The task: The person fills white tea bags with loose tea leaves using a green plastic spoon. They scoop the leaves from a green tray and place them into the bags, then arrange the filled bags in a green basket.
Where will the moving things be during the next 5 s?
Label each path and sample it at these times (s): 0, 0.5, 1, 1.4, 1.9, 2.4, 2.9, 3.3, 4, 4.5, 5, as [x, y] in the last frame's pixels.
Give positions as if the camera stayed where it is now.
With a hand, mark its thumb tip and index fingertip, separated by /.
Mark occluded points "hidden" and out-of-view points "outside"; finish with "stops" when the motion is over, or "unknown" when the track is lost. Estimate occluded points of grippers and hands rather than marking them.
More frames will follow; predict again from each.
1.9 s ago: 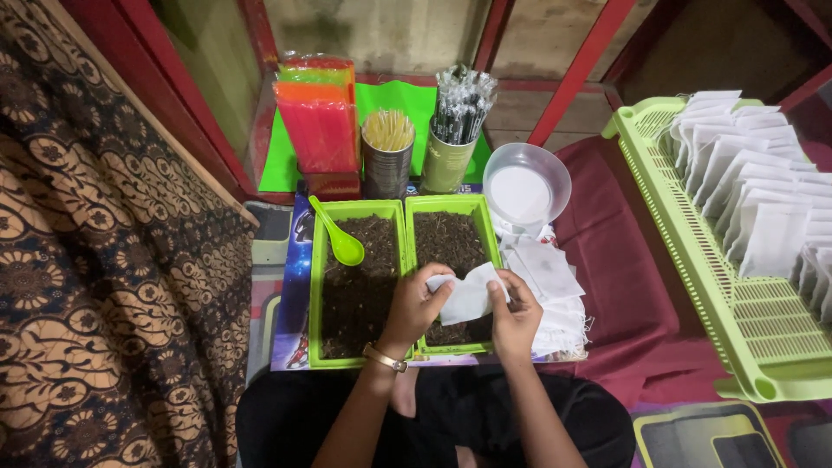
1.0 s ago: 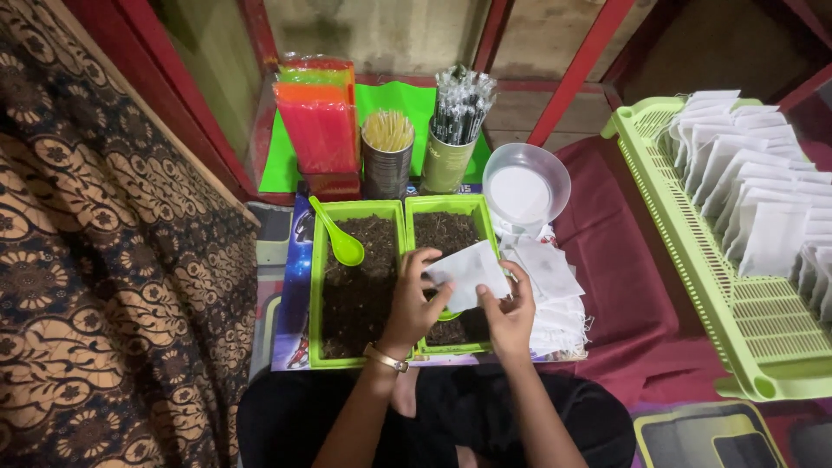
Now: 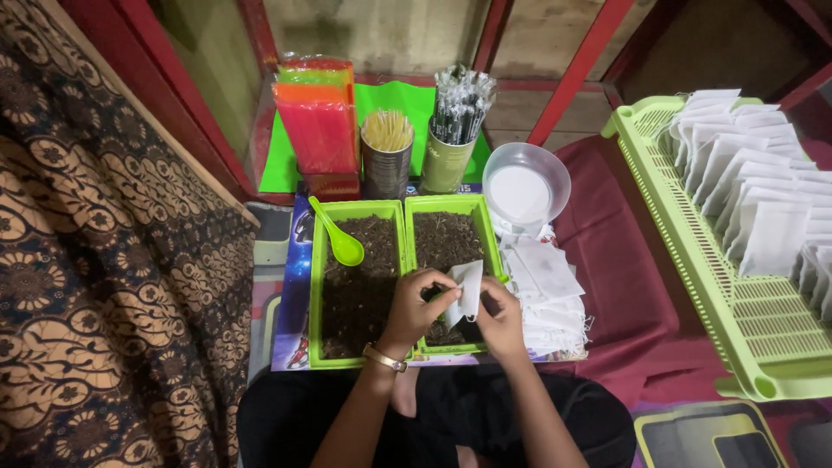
left hand: [460, 290]/[458, 288] [457, 286]/[461, 286] [452, 283]/[450, 282] [456, 289]/[455, 288] [456, 286]/[452, 290] [453, 281]/[448, 284] [448, 277]/[443, 279] [448, 277]/[444, 278] [452, 282]/[447, 277] [450, 282]/[451, 279] [469, 320]/[463, 256]
right hand: [465, 296]/[462, 288] [471, 291]/[464, 291] [482, 286]/[477, 282] [475, 290]/[475, 288] [486, 289]/[490, 284] [487, 287]/[502, 277] [473, 291]/[471, 284] [488, 291]/[496, 266] [476, 289]/[477, 281] [477, 289]/[478, 283] [471, 294]/[471, 290]

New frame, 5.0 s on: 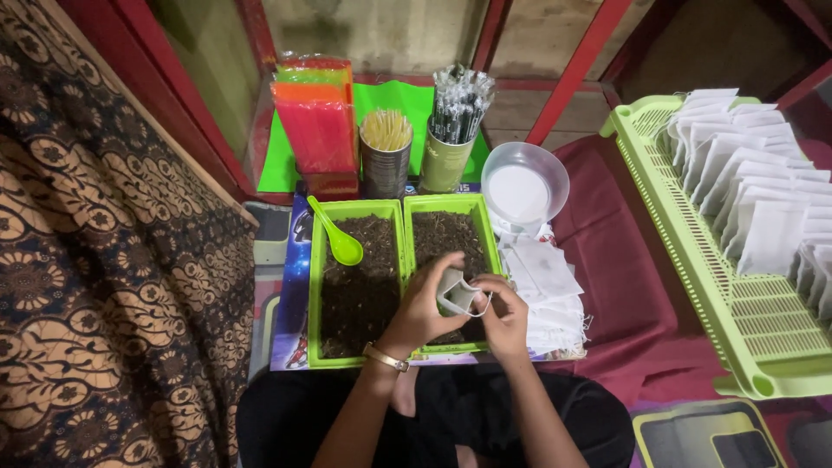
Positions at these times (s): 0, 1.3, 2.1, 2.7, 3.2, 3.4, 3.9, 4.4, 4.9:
white tea bag: [459, 294] [414, 269] [415, 270] [416, 272] [423, 272] [432, 275] [444, 287] stops
green plastic spoon: hidden [452, 303] [456, 299] [466, 304] [488, 302] [506, 290] [495, 274] [472, 274] [469, 271]
left hand: [469, 319]/[463, 254] [441, 275]/[418, 241] [441, 274]/[416, 241] [445, 277]/[419, 240] [450, 282]/[426, 240] [456, 289]/[434, 243] [457, 304]/[448, 251] stops
right hand: [472, 293]/[471, 289] [474, 294]/[467, 285] [481, 293]/[468, 294] [494, 286]/[481, 290] [527, 284]/[513, 288] [552, 274]/[538, 281] [543, 259]/[527, 264] [508, 280]/[494, 280] [508, 286]/[495, 285]

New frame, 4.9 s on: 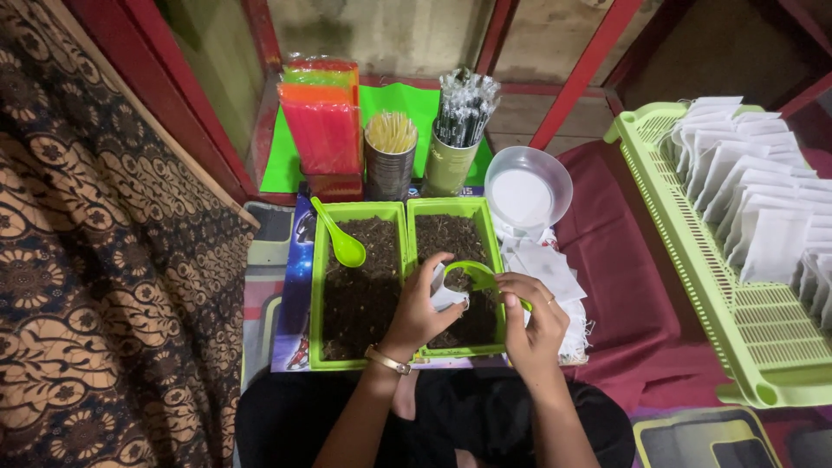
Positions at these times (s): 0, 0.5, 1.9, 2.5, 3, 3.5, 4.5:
white tea bag: [446, 290] [446, 290] [435, 279] [462, 276] [460, 270] [464, 275] [476, 276]
green plastic spoon: [484, 277] [484, 279] [453, 310] stops
left hand: [463, 307]/[452, 256] [464, 309]/[453, 257] [460, 294]/[442, 251] [472, 306]/[460, 287] [463, 295]/[460, 282] [461, 294]/[458, 283] [458, 298]/[464, 271]
right hand: [511, 291]/[498, 290] [518, 294]/[503, 292] [445, 315]/[449, 309] [491, 289]/[485, 286] [486, 291]/[480, 288] [468, 297]/[474, 281] [469, 304]/[474, 289]

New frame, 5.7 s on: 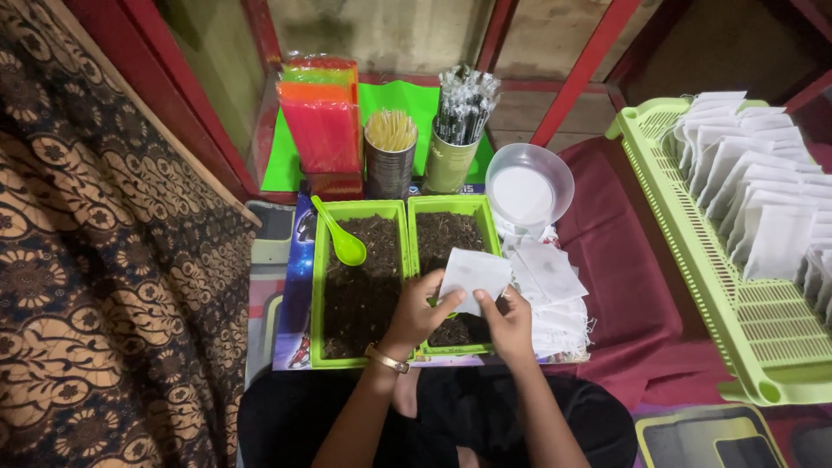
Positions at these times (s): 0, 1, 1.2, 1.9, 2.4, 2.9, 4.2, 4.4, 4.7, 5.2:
left hand: [466, 295]/[459, 298] [460, 291]/[462, 272] [455, 289]/[459, 278] [455, 281]/[448, 294] [464, 299]/[467, 279] [460, 293]/[445, 311] [470, 303]/[456, 300] [470, 306]/[459, 289] [474, 305]/[457, 293] [468, 304]/[457, 298]
right hand: [474, 293]/[474, 294] [470, 300]/[485, 304] [463, 298]/[473, 286] [478, 290]/[476, 296] [476, 295]/[479, 289] [481, 291]/[480, 296] [477, 294]/[481, 278] [477, 294]/[482, 279] [468, 298]/[473, 285] [474, 293]/[480, 284]

